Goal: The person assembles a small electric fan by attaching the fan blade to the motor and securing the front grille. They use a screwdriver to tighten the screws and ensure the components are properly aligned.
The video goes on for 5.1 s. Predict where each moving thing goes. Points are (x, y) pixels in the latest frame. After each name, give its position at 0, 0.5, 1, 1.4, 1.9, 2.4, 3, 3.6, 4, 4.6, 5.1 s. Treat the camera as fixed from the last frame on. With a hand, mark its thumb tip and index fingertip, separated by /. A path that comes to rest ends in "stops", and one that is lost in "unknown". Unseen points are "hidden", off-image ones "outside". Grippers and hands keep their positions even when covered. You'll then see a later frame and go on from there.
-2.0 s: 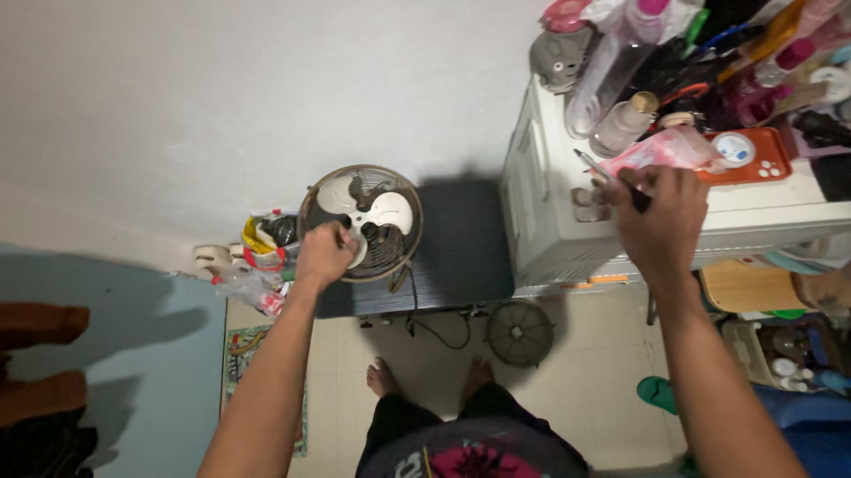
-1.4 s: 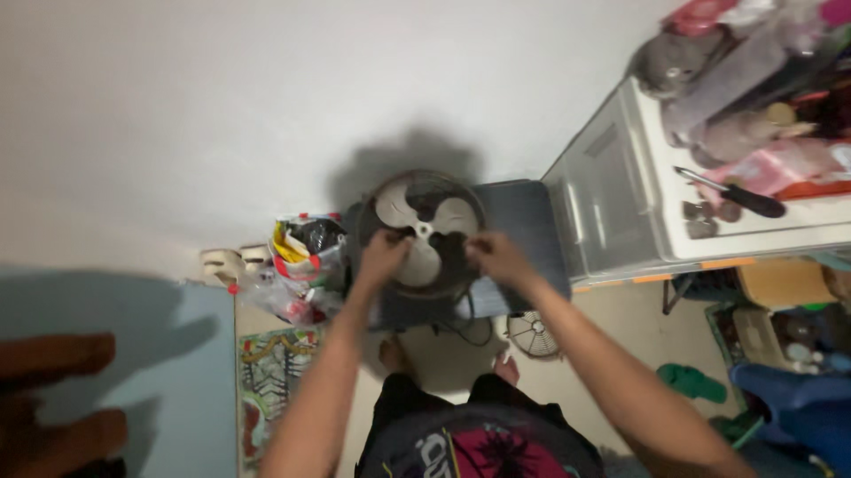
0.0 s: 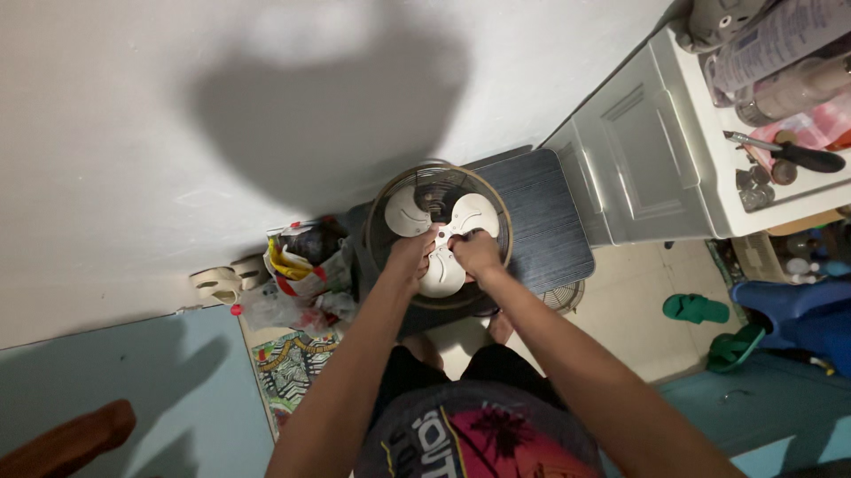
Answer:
left hand: (436, 227)/(441, 231) (436, 236)/(442, 232) (433, 236)/(441, 229) (417, 234)/(428, 234) (405, 250)/(369, 240) (433, 218)/(428, 238) (419, 207)/(425, 234) (390, 216)/(391, 225) (427, 275)/(406, 238) (411, 257)/(380, 221) (356, 244)/(353, 249)
right hand: (451, 240)/(456, 246) (449, 244)/(455, 243) (450, 243)/(453, 244) (448, 236)/(448, 246) (460, 249)/(463, 243) (444, 231)/(456, 233) (436, 230)/(449, 241) (504, 176)/(484, 192) (482, 251)/(487, 232) (488, 235)/(504, 206) (497, 205)/(506, 190)

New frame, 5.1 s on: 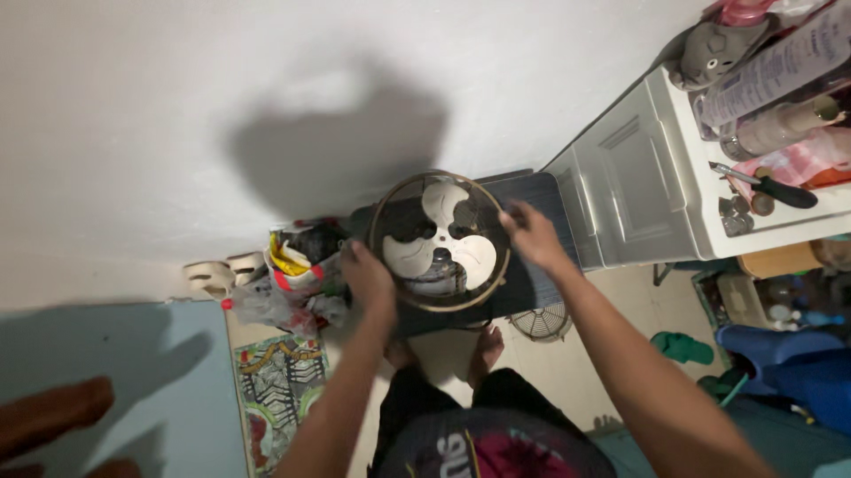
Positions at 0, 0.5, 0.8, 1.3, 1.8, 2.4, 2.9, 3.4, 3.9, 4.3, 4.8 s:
small metal fan body with rear cage and stand: (440, 242) (436, 230) (436, 231) (426, 228) (421, 247) (428, 238) (429, 245) (452, 245) (482, 245) (462, 249) (448, 242)
white three-blade fan propeller: (441, 239) (439, 229) (433, 239) (425, 241) (419, 261) (403, 244) (405, 243) (419, 227) hidden hidden hidden
left hand: (359, 238)/(353, 245) (388, 255)/(368, 272) (379, 265)/(376, 261) (370, 262)/(399, 234) (362, 254)/(359, 255) (470, 213)/(460, 240) (465, 216)/(462, 216) (478, 245)/(470, 225) (461, 272)/(460, 250) (401, 259)/(398, 260) (402, 254)/(393, 256)
right hand: (501, 215)/(510, 202) (462, 172)/(476, 173) (444, 202)/(483, 167) (419, 271)/(476, 194) (466, 218)/(487, 190) (480, 249)/(474, 248) (485, 268)/(475, 260) (498, 241)/(493, 242) (544, 214)/(525, 226) (521, 231)/(514, 239) (500, 233)/(491, 243)

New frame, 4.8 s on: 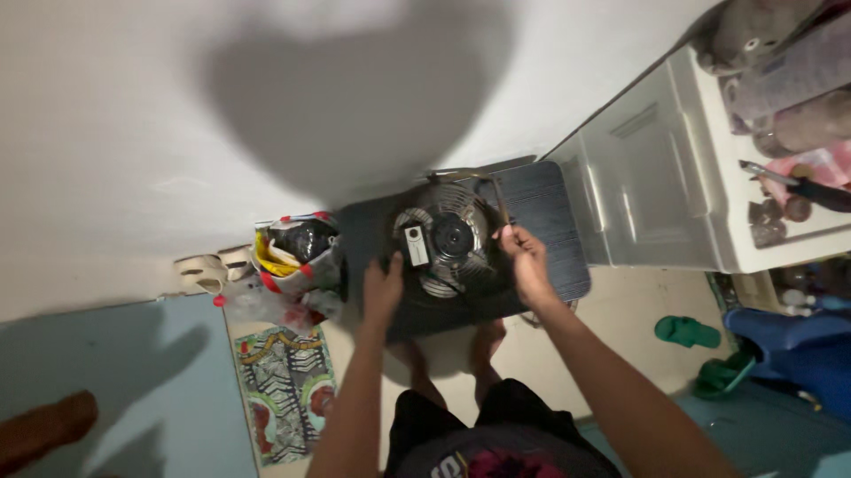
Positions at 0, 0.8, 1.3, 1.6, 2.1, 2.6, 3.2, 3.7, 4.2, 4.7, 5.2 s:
small metal fan body with rear cage and stand: (449, 239) (441, 233) (467, 252) stops
black-handled screwdriver: (800, 187) (800, 187) (800, 187) (800, 187) (800, 187) (800, 187) (800, 187) (800, 187) (757, 176) (766, 151) (631, 272)
left hand: (400, 253)/(392, 254) (383, 265)/(376, 252) (390, 228)/(369, 234) (406, 221)/(386, 217) (414, 241)/(408, 227) (442, 247)/(439, 238) (525, 257)/(527, 246) (551, 291)/(527, 305) (547, 300)/(527, 313) (551, 308)/(530, 317) (584, 274)/(589, 248)
right hand: (504, 229)/(495, 240) (507, 233)/(507, 229) (545, 225)/(562, 240) (579, 257)/(569, 239) (580, 270)/(569, 248) (592, 272)/(578, 255) (645, 261)/(627, 247) (754, 236)/(778, 214) (784, 176)/(811, 147) (793, 173)/(806, 152) (641, 273)/(616, 261)

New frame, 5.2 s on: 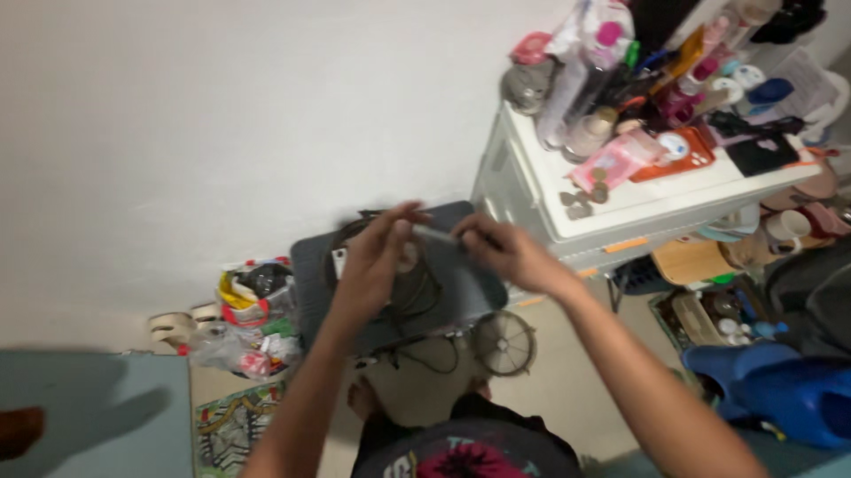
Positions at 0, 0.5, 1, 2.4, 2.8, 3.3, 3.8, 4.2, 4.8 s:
black-handled screwdriver: (460, 240) (366, 236) (341, 219) (424, 196) (411, 202) (398, 203) (362, 216) (372, 219) (379, 229)
left hand: (405, 229)/(420, 219) (336, 195)/(360, 206) (331, 191)/(352, 198) (260, 378)/(264, 384) (134, 258)/(155, 249) (303, 219)/(303, 199) (336, 213)/(348, 201) (346, 221)/(355, 208) (354, 226)/(355, 215)
right hand: (467, 241)/(459, 239) (390, 214)/(381, 243) (366, 204)/(357, 234) (441, 176)/(433, 200) (428, 190)/(420, 215) (415, 193)/(406, 218) (382, 217)/(378, 232) (390, 219)/(387, 233) (393, 237)/(391, 237)

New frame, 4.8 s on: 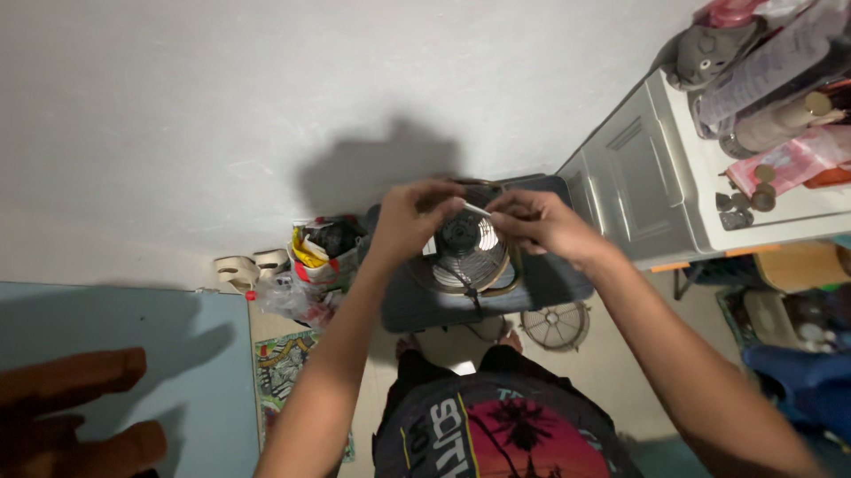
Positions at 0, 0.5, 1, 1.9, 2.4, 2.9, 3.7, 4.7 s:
small metal fan body with rear cage and stand: (460, 247) (460, 247) (451, 231) stops
black-handled screwdriver: (492, 215) (510, 224) (484, 217) (482, 214) (478, 211) stops
left hand: (454, 204)/(453, 192) (426, 237)/(416, 234) (449, 249)/(442, 210) stops
right hand: (495, 220)/(487, 218) (512, 234)/(511, 221) (488, 226)/(487, 214) (485, 223)/(484, 210) (478, 213)/(479, 208) (484, 214)/(484, 210) (480, 216)/(478, 207) (478, 215)/(475, 208)

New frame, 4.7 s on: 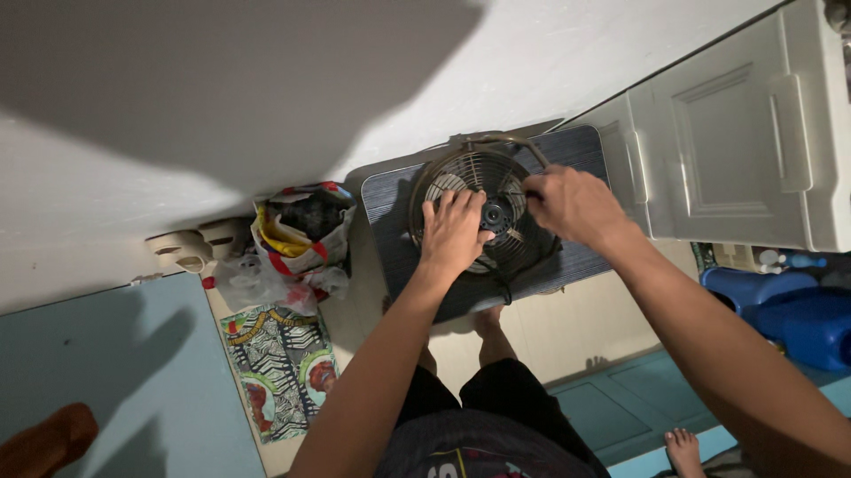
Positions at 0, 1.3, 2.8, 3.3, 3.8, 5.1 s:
black-handled screwdriver: (529, 195) (506, 204) (513, 195) (522, 181) (513, 184) (517, 176)
left hand: (490, 235)/(481, 197) (482, 240)/(485, 187) (490, 239)/(489, 193) (490, 237)/(481, 188) (498, 215)/(496, 174) (511, 189)/(507, 178)
right hand: (535, 202)/(527, 190) (524, 204)/(530, 206) (531, 199)/(540, 193) (525, 182)/(541, 182) (534, 202)/(517, 184) (515, 180)/(523, 182)

